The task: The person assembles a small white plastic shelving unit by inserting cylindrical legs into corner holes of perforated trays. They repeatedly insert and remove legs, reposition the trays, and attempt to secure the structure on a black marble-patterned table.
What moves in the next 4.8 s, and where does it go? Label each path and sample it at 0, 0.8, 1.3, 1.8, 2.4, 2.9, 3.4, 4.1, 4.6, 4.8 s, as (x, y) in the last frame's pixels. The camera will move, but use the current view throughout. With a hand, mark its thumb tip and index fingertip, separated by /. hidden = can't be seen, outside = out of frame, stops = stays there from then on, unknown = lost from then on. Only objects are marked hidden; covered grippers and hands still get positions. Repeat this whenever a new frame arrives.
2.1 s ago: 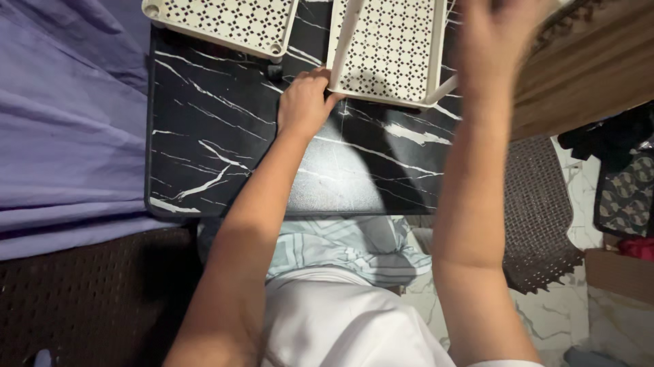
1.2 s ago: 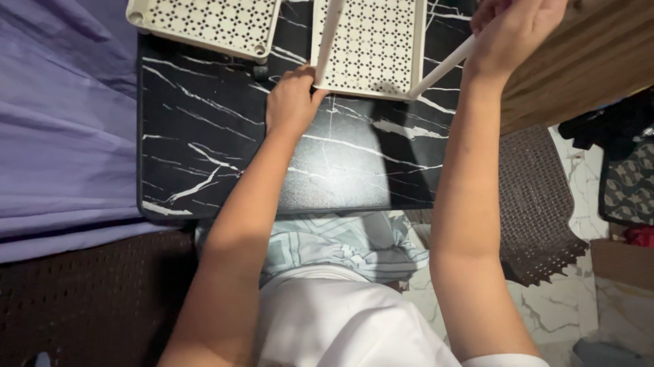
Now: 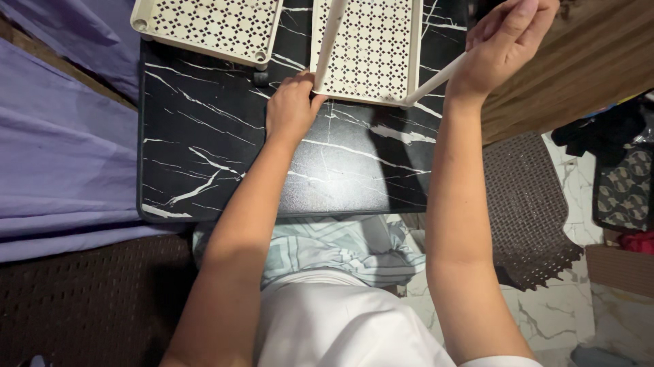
white perforated tray with legs: (368, 43) (368, 44) (364, 43) (365, 44) (367, 40) (367, 37) (365, 35) (370, 37) (362, 53) (361, 56)
white cylindrical plastic leg: (330, 36) (330, 36) (330, 36) (330, 36) (330, 36) (330, 36) (330, 36) (383, 72) (464, 88) (467, 86)
left hand: (326, 95)/(315, 79) (325, 96)/(315, 77) (326, 95)/(314, 77) (326, 94)/(315, 77) (324, 96)/(312, 78) (323, 98)/(312, 81) (323, 97)/(313, 81) (318, 98)/(327, 66) (323, 95)/(303, 49) (323, 90)/(304, 51)
right hand: (530, 9)/(506, 6) outside/(498, 12) outside/(501, 15) outside/(509, 11) (504, 7)/(485, 9) (464, 9)/(458, 40) (464, 12)/(477, 18) (404, 33)/(427, 6) (509, 39)/(509, 41) (510, 36)/(505, 41)

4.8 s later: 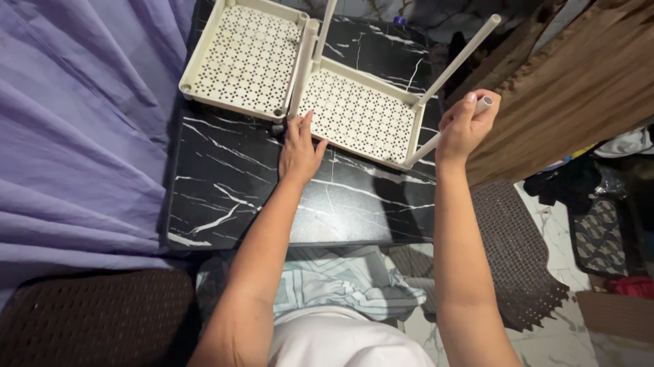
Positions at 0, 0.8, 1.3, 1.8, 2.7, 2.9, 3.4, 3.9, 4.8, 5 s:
white cylindrical plastic leg: (446, 134) (448, 128) (450, 127) (453, 126) (454, 125) stops
white cylindrical plastic leg: (304, 67) (299, 94) (301, 90) (305, 95) (306, 91) (307, 88) (310, 88) stops
left hand: (326, 141)/(310, 111) (300, 132)/(289, 124) (301, 133)/(292, 122) (303, 132)/(294, 127) (303, 136)/(296, 118) (304, 133)/(296, 124) stops
right hand: (473, 94)/(470, 99) (476, 85)/(471, 93) (478, 85)/(473, 92) (481, 85)/(476, 92) stops

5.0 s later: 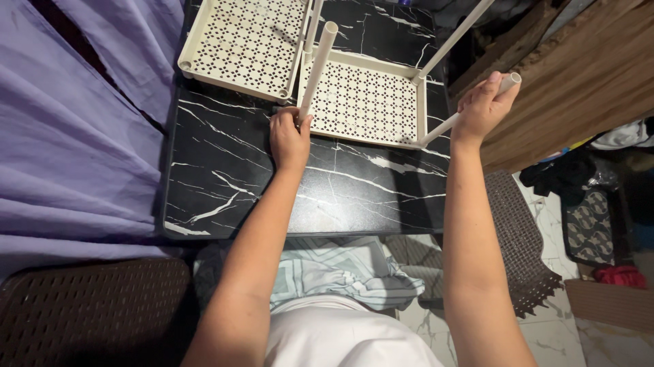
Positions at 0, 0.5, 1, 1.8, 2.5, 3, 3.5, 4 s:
white perforated tray with legs: (364, 101) (363, 101) (363, 100) (455, 102) (451, 89) (467, 81) (454, 84) (459, 83)
white cylindrical plastic leg: (466, 112) (465, 112) (470, 101) (554, 40) (457, 24) (464, 28) (402, 47) (401, 45)
white cylindrical plastic leg: (317, 73) (317, 75) (317, 70) (350, 96) (329, 124) (352, 138) stops
left hand: (311, 117)/(298, 113) (313, 117)/(299, 110) (312, 115)/(299, 108) (314, 119)/(306, 99) (312, 127)/(295, 92) (291, 115)/(283, 95) (324, 133)/(323, 121) (324, 135)/(322, 127)
right hand: (497, 75)/(491, 82) (496, 73)/(490, 82) (438, 120)/(437, 114) (532, 112)/(540, 103) (508, 85)/(515, 65) (532, 69)/(529, 47) (479, 81)/(485, 55) (519, 33)/(516, 17)

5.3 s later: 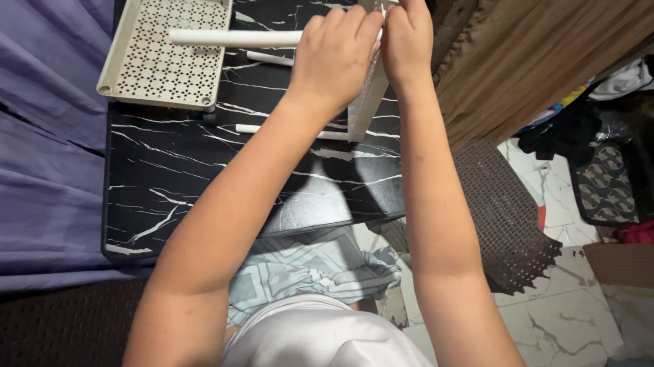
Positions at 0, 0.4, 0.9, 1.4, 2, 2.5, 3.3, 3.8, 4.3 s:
white perforated tray with legs: (372, 76) (375, 75) (380, 65) (375, 67) (380, 55) (381, 56) (381, 53) (379, 51) (373, 55)
white cylindrical plastic leg: (274, 39) (275, 42) (264, 73) (238, 87) (183, 58) (180, 56) stops
left hand: (378, 43)/(378, 19) (375, 41)/(377, 22) (346, 60)/(369, 29) (289, 73)/(306, 46) (197, 94)/(210, 85) (209, 96)/(196, 74) (260, 127)/(257, 111) (297, 153)/(298, 130) (299, 143)/(295, 137)
right hand: (394, 7)/(384, 2) (398, 10)/outside (404, 13)/outside (401, 15)/(386, 4) (406, 15)/(391, 5) (406, 12)/(395, 5) (411, 11)/(399, 2) stops

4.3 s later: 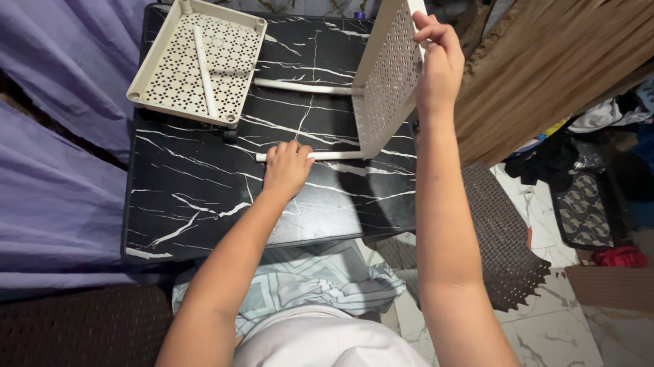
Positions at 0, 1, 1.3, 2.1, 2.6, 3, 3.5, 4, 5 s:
white perforated tray with legs: (389, 82) (389, 85) (397, 69) (363, 99) (362, 94) (362, 94) (359, 95) stops
white cylindrical plastic leg: (311, 156) (314, 169) (317, 168) (314, 137) (308, 131) (307, 131) (305, 137) stops
left hand: (313, 160)/(310, 153) (326, 174)/(317, 166) (333, 172)/(321, 166) (336, 138)/(319, 134) (346, 139)/(344, 126) (353, 137)/(335, 131) (351, 138)/(336, 134) (350, 139)/(341, 139) (330, 139)/(306, 138)
right hand: (430, 47)/(419, 40) (390, 83)/(422, 53) (388, 98)/(418, 52) (375, 95)/(389, 56) (376, 93)/(387, 52) (377, 91)/(386, 51) (375, 89)/(383, 50) stops

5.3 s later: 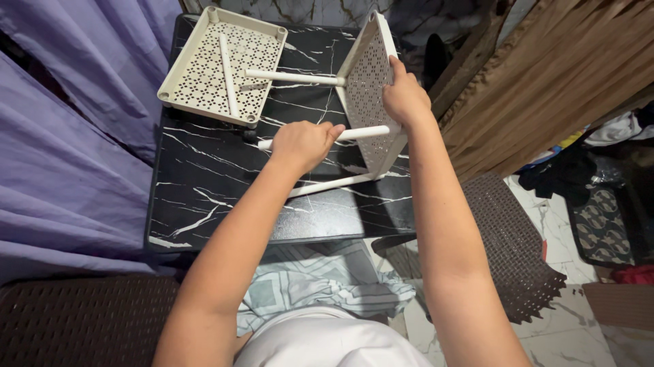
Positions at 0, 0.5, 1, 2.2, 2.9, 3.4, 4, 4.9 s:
white perforated tray with legs: (371, 96) (380, 95) (373, 92) (376, 97) (378, 95) (376, 95) (389, 92) (404, 66)
white cylindrical plastic leg: (324, 138) (315, 153) (310, 156) (217, 66) (219, 54) (242, 72) stops
left hand: (339, 129)/(323, 140) (322, 147)/(315, 158) (325, 157)/(313, 162) (225, 86)/(226, 65) (216, 80)/(218, 61) (329, 166)/(338, 158) (346, 175)/(355, 165) (378, 98)/(395, 88)
right hand: (385, 85)/(395, 53) (407, 95)/(408, 62) (398, 94)/(400, 59) (404, 95)/(406, 58) (403, 93)/(405, 58) (403, 92)/(406, 57) (427, 52)/(432, 34) (427, 50)/outside

